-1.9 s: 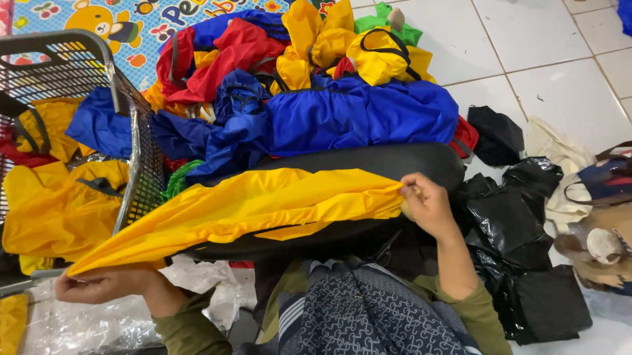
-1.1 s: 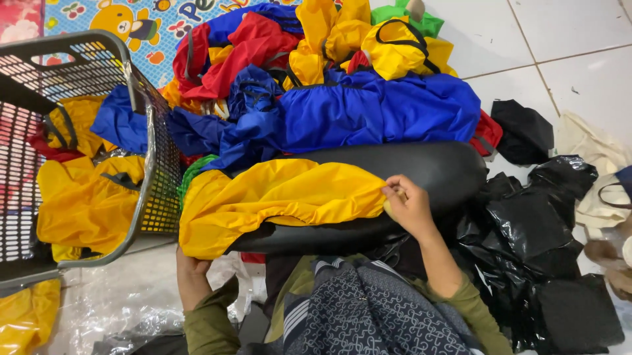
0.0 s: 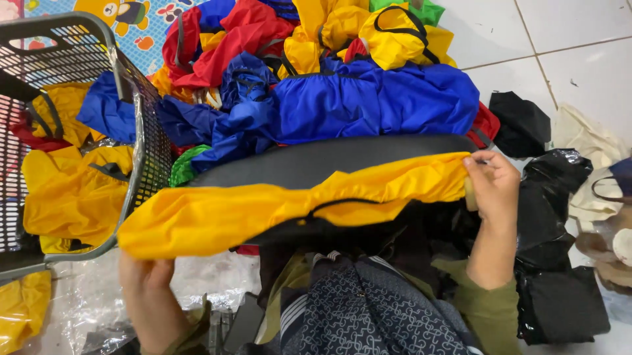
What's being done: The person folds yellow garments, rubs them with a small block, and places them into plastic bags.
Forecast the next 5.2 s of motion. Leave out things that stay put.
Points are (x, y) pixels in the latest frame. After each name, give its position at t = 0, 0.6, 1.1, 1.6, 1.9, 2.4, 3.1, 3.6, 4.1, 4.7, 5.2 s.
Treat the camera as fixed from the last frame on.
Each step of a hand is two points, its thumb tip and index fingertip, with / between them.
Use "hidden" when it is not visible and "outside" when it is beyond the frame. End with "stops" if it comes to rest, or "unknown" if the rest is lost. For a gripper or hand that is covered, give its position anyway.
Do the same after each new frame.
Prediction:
yellow fabric cover with black trim: (296, 205) (331, 163) (323, 174) (350, 139) (346, 162) (330, 165) (330, 176) (326, 177) (326, 177) (316, 179) (315, 179)
small yellowish sponge block: (471, 194) hidden hidden hidden (509, 145) (492, 201) (459, 208) (480, 214) (466, 184) (427, 156) (365, 163)
left hand: (121, 236)/(133, 227) (253, 197)/(249, 177) (157, 204)/(185, 173) (187, 191)/(198, 178) (185, 187)/(187, 171) (175, 221)/(175, 214) (359, 213)/(369, 194) (389, 233)/(407, 204) (392, 230)/(406, 210) (360, 227)/(364, 212) (350, 239)/(336, 209)
right hand: (470, 163)/(474, 160) (433, 163)/(427, 162) (508, 163)/(499, 130) (528, 146)/(518, 140) (503, 135)/(505, 133) (469, 203)/(480, 194) (461, 203)/(457, 195) (487, 211)/(485, 185) (467, 193)/(472, 179) (414, 167)/(424, 162) (364, 173)/(372, 162)

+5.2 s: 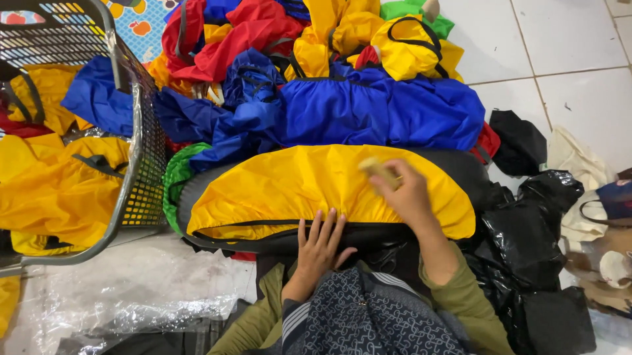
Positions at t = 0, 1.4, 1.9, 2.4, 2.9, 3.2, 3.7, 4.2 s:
yellow fabric cover with black trim: (326, 184) (346, 182) (337, 185) (337, 187) (343, 185) (342, 187) (332, 187) (331, 189)
small yellowish sponge block: (378, 172) (290, 165) (252, 216) (221, 230) (197, 182) (271, 221) (354, 168) (431, 173)
left hand: (358, 247)/(346, 217) (311, 243)/(300, 218) (309, 245)/(300, 221) (305, 245)/(297, 224) (304, 248)/(294, 232) (303, 248)/(296, 226) (307, 248)/(300, 223) (308, 245)/(302, 221)
right hand: (376, 181)/(386, 170) (292, 175)/(296, 165) (257, 208)/(255, 198) (225, 222)/(225, 214) (203, 196)/(206, 188) (272, 213)/(278, 205) (358, 179)/(364, 175) (427, 184)/(438, 179)

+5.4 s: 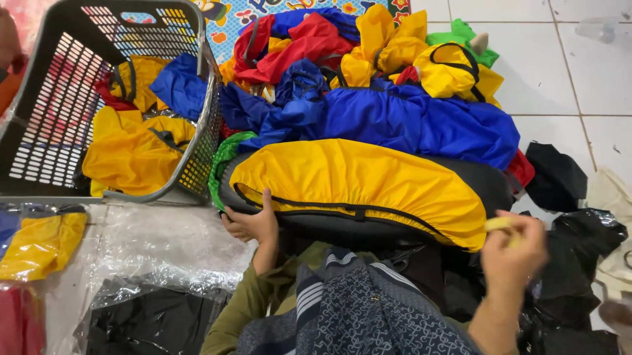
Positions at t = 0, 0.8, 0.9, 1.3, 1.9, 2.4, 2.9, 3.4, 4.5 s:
yellow fabric cover with black trim: (357, 179) (348, 160) (352, 152) (404, 129) (364, 184) (356, 194) (356, 190) (353, 191) (357, 189)
small yellowish sponge block: (502, 229) (553, 201) (561, 197) (595, 178) (557, 259) (488, 215) (485, 190) (496, 178) (395, 180)
left hand: (269, 189)/(228, 206) (325, 181)/(283, 169) (315, 181)/(278, 167) (262, 178)/(271, 159) (351, 232)/(354, 210) (396, 253)/(408, 222) (399, 247)/(400, 223) (398, 248)/(399, 224) (366, 244)/(366, 223)
right hand: (502, 237)/(506, 223) (348, 164)/(351, 152) (407, 133)/(415, 118) (619, 152)/(627, 147) (556, 248)/(578, 242) (487, 221)/(492, 211) (480, 202)/(487, 196) (486, 189)/(492, 188) (388, 190)/(400, 175)

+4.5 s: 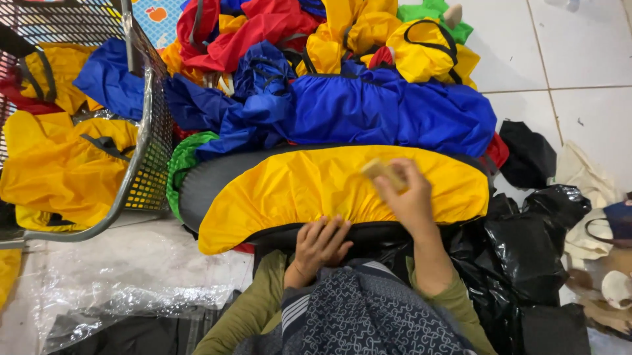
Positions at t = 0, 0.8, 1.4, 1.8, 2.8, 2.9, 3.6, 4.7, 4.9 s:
yellow fabric cover with black trim: (341, 185) (357, 188) (361, 193) (356, 191) (359, 193) (366, 190) (367, 189) (367, 176) (360, 186)
small yellowish sponge block: (380, 173) (383, 169) (379, 174) (379, 170) (328, 137) (318, 144) (254, 187) (337, 192) (377, 178)
right hand: (373, 184)/(385, 168) (385, 170)/(386, 162) (382, 173)/(383, 166) (382, 171)/(384, 163) (326, 153)/(328, 141) (316, 161)/(319, 147) (262, 190)/(263, 181) (346, 204)/(348, 192) (382, 184)/(382, 177)

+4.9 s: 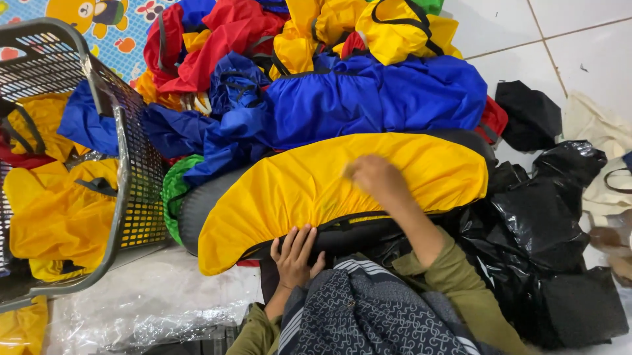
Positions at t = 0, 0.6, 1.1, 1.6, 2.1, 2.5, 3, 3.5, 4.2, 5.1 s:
yellow fabric cover with black trim: (336, 182) (331, 186) (330, 184) (329, 181) (325, 184) (335, 189) (310, 195) stops
small yellowish sponge block: (351, 172) (458, 139) (482, 169) (519, 210) (457, 217) (468, 238) (359, 231) (381, 199) (377, 174) (360, 184)
left hand: (322, 250)/(317, 228) (319, 252)/(310, 230) (317, 255)/(307, 231) (340, 242)/(332, 219) (409, 218)/(421, 206) (420, 229)/(428, 206) (381, 261)/(387, 258) (368, 229)/(374, 218) (367, 227)/(370, 217) (234, 239)/(229, 250)
right hand: (357, 177)/(356, 169) (447, 155)/(453, 148) (471, 182)/(483, 176) (544, 199)/(526, 190) (457, 192)/(472, 190) (452, 205)/(460, 187) (347, 197)/(338, 199) (388, 198)/(383, 184) (370, 181)/(375, 167) (342, 210)/(358, 170)

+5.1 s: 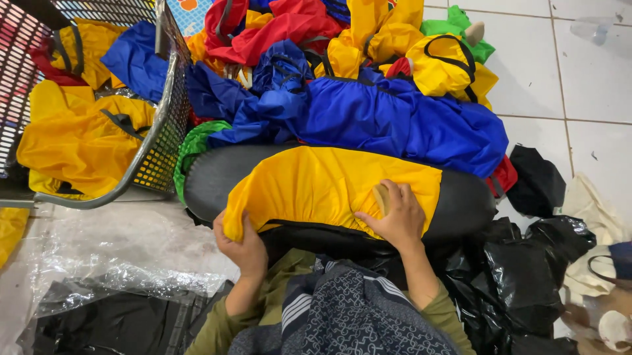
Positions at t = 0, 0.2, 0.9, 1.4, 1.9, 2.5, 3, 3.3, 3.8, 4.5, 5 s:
yellow fabric cover with black trim: (334, 189) (357, 190) (370, 184) (367, 184) (365, 197) (367, 197) (364, 190) (341, 184) (336, 185) (330, 190) (340, 190)
small yellowish sponge block: (381, 197) (380, 199) (314, 208) (301, 222) (344, 193) (494, 213) (414, 244) (363, 214) (374, 204) (410, 189) (434, 179)
left hand: (249, 211)/(241, 220) (325, 208)/(319, 216) (369, 230)/(356, 209) (367, 230)/(357, 209) (367, 230)/(357, 204) (369, 233)/(360, 204) (382, 246)/(386, 228) (370, 248)/(358, 239) (370, 245)/(368, 223) (358, 239)/(356, 220) (337, 230)/(340, 214)
right hand: (356, 216)/(383, 183) (355, 218)/(382, 184) (322, 205)/(309, 193) (300, 221)/(297, 209) (349, 188)/(354, 179) (495, 214)/(499, 203) (401, 239)/(404, 245) (356, 212)/(358, 220) (376, 202)/(374, 199) (355, 165)/(366, 159) (423, 180)/(439, 182)

